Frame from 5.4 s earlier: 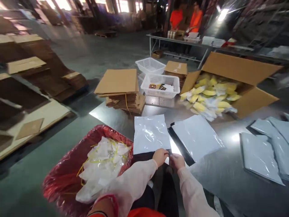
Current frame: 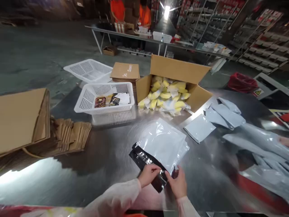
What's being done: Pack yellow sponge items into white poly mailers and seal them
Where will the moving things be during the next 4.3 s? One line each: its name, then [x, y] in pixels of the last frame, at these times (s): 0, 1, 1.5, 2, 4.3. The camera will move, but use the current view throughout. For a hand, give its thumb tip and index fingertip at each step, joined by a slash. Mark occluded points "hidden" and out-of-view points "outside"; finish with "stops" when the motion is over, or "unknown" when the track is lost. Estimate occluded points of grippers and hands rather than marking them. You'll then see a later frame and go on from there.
white poly mailer: [161, 146] [165, 147] [165, 151] [170, 147] [222, 125]
left hand: [162, 166]/[165, 167] [152, 165]/[152, 167] [146, 146]/[152, 147] [150, 145]/[146, 150] [171, 107]/[170, 106]
right hand: [167, 169]/[172, 165] [175, 163]/[171, 163] [180, 166]/[176, 159] [181, 158]/[181, 165] [232, 139]/[232, 142]

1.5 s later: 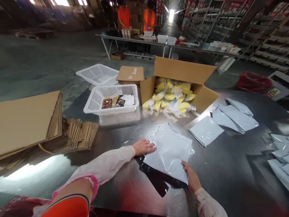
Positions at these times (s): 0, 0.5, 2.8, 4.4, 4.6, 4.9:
white poly mailer: [168, 154] [170, 151] [228, 137] stops
white poly mailer: hidden [160, 171] [160, 171] [165, 146] [165, 149] [164, 151]
left hand: [149, 149]/[155, 150] [153, 147]/[149, 152] [175, 109]/[173, 108] unknown
right hand: [185, 170]/[181, 164] [186, 163]/[185, 170] [242, 144]/[242, 147] [166, 167]/[164, 161] [166, 172]/[172, 164] [163, 183]/[163, 192]

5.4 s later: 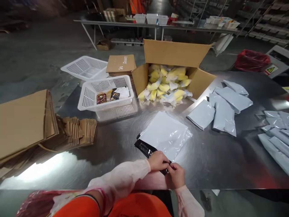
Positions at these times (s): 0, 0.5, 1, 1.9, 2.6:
white poly mailer: [164, 136] [164, 135] [167, 139] [168, 135] [171, 134]
left hand: [168, 164]/[168, 166] [168, 159]/[167, 162] [122, 124]/[120, 125] unknown
right hand: [167, 163]/[168, 169] [177, 151]/[174, 149] [178, 153]/[173, 149] [181, 141]/[181, 148] [182, 139]/[188, 140]

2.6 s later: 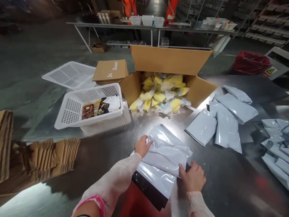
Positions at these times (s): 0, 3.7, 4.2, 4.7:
white poly mailer: [166, 154] [227, 128] stops
white poly mailer: [154, 181] [162, 157] [159, 160] [160, 161]
wrapped yellow sponge: hidden [135, 178] [154, 184] hidden
left hand: [150, 140]/[148, 139] [135, 192]/[137, 183] [161, 170]/[160, 173] [165, 183]/[166, 181]
right hand: [180, 161]/[186, 161] [161, 185]/[157, 182] [162, 181]/[160, 171] [166, 190]/[170, 177]

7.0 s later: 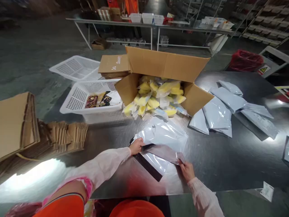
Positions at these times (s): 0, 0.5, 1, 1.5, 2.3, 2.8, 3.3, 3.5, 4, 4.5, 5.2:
white poly mailer: [163, 143] [170, 141] [202, 147] [228, 153] stops
white poly mailer: [154, 164] [154, 164] [154, 164] [163, 142] [160, 138] [160, 137] [164, 140] [164, 143] stops
left hand: [148, 147]/[145, 150] [154, 133]/[148, 129] [159, 126]/[159, 131] [160, 110]/[161, 109] [142, 167]/[141, 168] unknown
right hand: [178, 159]/[176, 162] [183, 146]/[190, 147] [236, 153]/[231, 155] [164, 157]/[162, 157] [157, 158]/[156, 153] [164, 157]/[160, 148] [173, 160]/[178, 152] [172, 167]/[183, 165] [172, 177]/[171, 179] [174, 174]/[174, 181] [172, 173]/[177, 177]

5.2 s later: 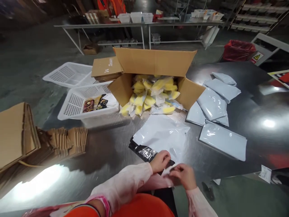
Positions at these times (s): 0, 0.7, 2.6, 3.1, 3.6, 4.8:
white poly mailer: [163, 139] [165, 141] [181, 131] [222, 117] stops
white poly mailer: hidden hidden [162, 138] [162, 138] [159, 133] [154, 135]
wrapped yellow sponge: [168, 110] [168, 110] [168, 110] [168, 110] [156, 112] hidden
left hand: [170, 158]/[170, 161] [133, 135]/[135, 130] [159, 130]/[155, 122] [157, 112]/[158, 110] [145, 119]/[145, 119] [158, 156]/[159, 159]
right hand: [172, 165]/[178, 168] [183, 156]/[180, 152] [199, 130]/[196, 136] [218, 127]/[219, 126] [158, 155]/[155, 153] [165, 153]/[170, 143]

